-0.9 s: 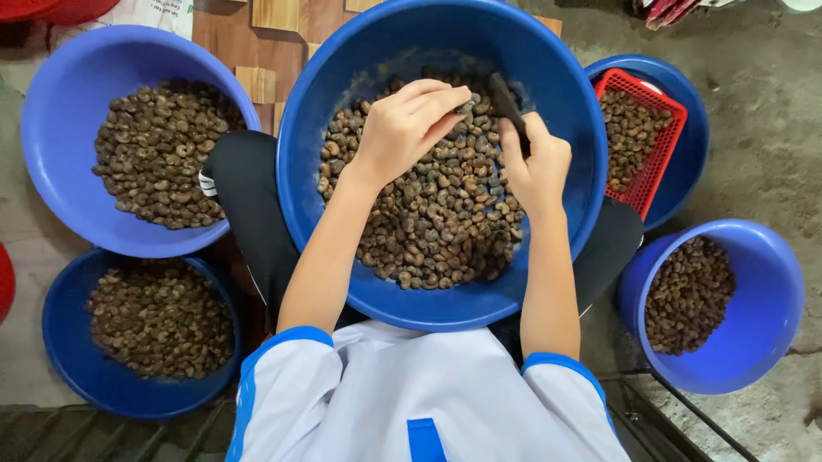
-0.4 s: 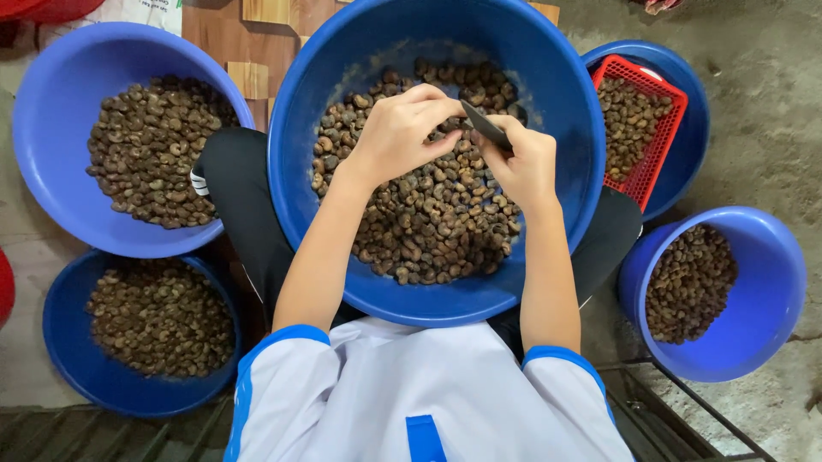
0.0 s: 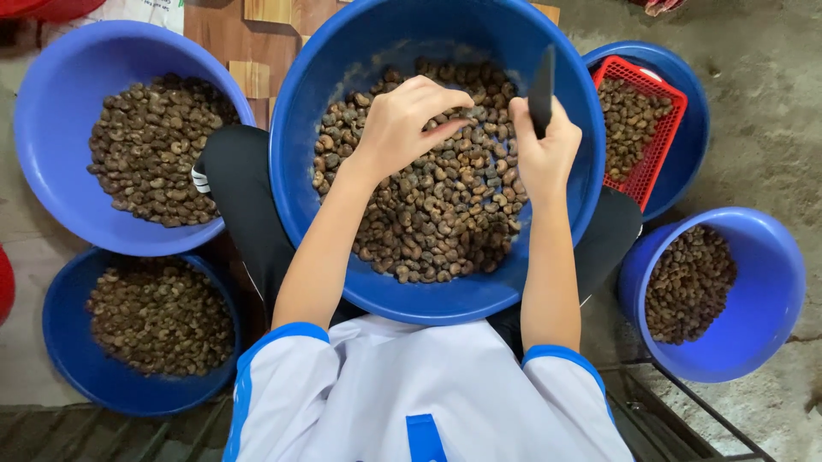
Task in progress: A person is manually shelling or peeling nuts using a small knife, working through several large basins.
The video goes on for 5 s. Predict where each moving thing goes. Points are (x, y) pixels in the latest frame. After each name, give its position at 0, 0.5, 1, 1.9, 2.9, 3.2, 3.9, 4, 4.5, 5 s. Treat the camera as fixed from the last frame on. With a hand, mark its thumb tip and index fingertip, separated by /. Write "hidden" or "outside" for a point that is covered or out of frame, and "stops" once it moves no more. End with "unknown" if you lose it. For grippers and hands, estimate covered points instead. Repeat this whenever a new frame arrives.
small dark knife: (542, 92) (520, 98) (496, 86) (536, 72) (540, 77) (493, 101) (523, 101) (526, 96) (493, 93) (515, 76)
brown cashew nut: (474, 112) (479, 116) (461, 75) (494, 112) hidden hidden hidden hidden hidden hidden
brown cashew nut: hidden hidden hidden hidden hidden (472, 111) (481, 97) (485, 90) (473, 85) (494, 122)
left hand: (461, 118)/(469, 102) (462, 110)/(473, 124) (447, 81)/(462, 93) (489, 126)/(489, 107) (486, 108)/(490, 140) (468, 91)/(492, 123) (478, 113)/(485, 94) (480, 107)/(492, 90) (470, 96)/(478, 97) (489, 136)/(481, 127)
right hand: (518, 101)/(517, 112) (484, 125)/(484, 112) (495, 107)/(499, 118) (500, 101)/(504, 97) (513, 100)/(520, 97) (464, 130)/(482, 99) (491, 117)/(503, 107) (501, 111)/(507, 103) (498, 111)/(501, 121) (513, 105)/(504, 119)

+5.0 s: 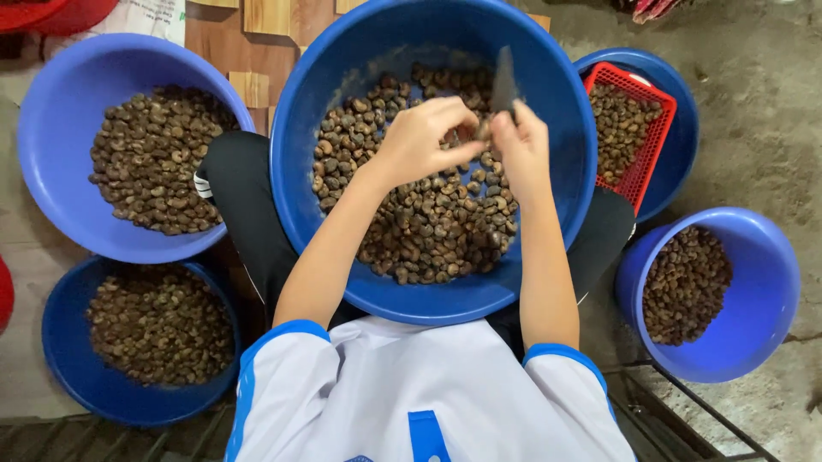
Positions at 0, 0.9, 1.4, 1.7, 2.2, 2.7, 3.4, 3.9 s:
small dark knife: (503, 85) (492, 81) (482, 98) (515, 86) (661, 78) (551, 74) (527, 90) (492, 86)
brown cashew nut: hidden hidden hidden hidden hidden (490, 119) (488, 109) (461, 83)
left hand: (480, 141)/(472, 132) (480, 125)/(491, 121) (476, 125)/(480, 114) (485, 139)/(483, 120) (415, 182)/(448, 170) (490, 133)/(475, 132) (481, 125)/(485, 95) (457, 96)/(459, 75)
right hand: (502, 112)/(494, 126) (488, 100)/(500, 126) (487, 119)/(490, 127) (483, 117)/(498, 113) (629, 85)/(637, 80) (526, 98)/(518, 96) (497, 116)/(503, 105) (499, 105)/(498, 117)

